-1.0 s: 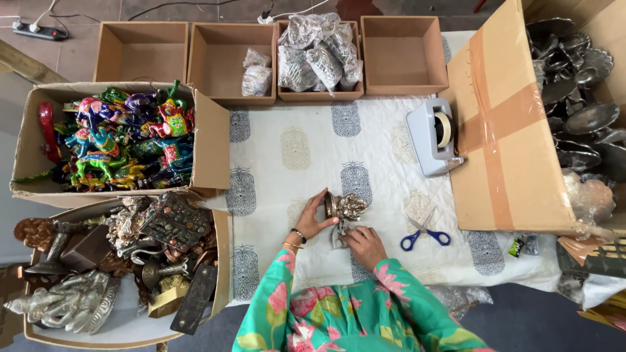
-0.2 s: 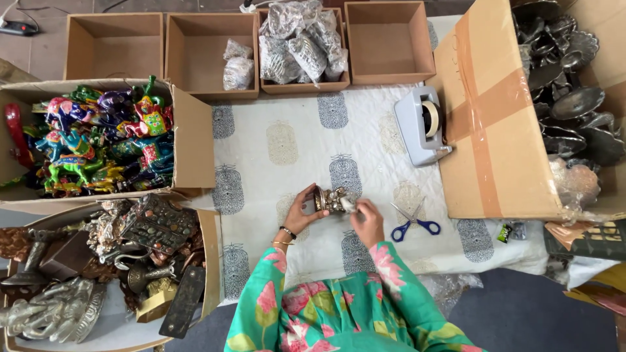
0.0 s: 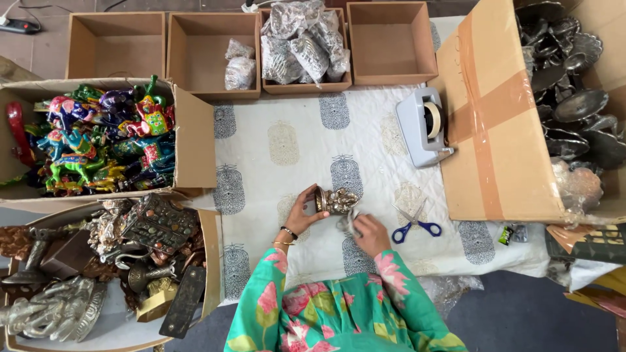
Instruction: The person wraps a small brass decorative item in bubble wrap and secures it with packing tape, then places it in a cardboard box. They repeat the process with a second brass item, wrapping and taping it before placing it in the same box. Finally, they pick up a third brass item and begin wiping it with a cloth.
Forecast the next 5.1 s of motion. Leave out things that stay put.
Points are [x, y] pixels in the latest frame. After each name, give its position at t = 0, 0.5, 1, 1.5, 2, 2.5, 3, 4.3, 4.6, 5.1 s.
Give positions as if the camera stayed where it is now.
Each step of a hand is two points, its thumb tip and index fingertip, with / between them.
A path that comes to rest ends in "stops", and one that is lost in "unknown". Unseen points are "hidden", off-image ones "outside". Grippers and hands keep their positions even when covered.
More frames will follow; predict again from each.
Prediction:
small grey wiping cloth: [347, 223] [358, 208] [366, 197] [365, 187] [340, 185] [362, 193] [361, 194] [370, 185] [366, 205] [356, 194]
right hand: [354, 231]/[353, 223] [363, 214]/[361, 207] [370, 200]/[366, 190] [370, 193]/[363, 187] [345, 189]/[336, 185] [367, 193]/[359, 190] [367, 196]/[358, 194] [374, 190]/[368, 185] [373, 210]/[366, 202] [367, 198]/[360, 190]

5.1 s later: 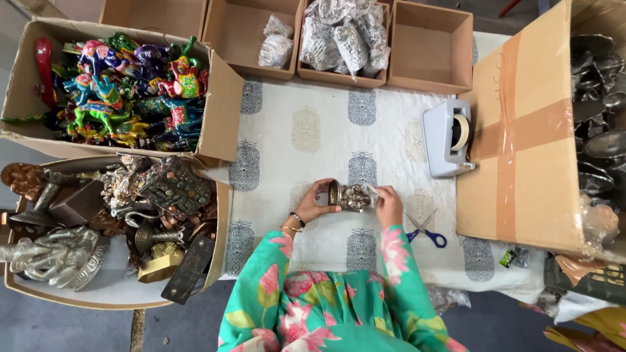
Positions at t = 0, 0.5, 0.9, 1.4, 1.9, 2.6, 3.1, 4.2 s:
small grey wiping cloth: [370, 191] [361, 185] [350, 196] [346, 217] [373, 205] [364, 200] [362, 195] [382, 218]
right hand: [380, 197]/[375, 188] [366, 190]/[365, 182] [359, 207]/[351, 192] [358, 229]/[352, 222] [381, 216]/[374, 210] [374, 200]/[371, 190] [375, 193]/[372, 188] [381, 224]/[383, 216]

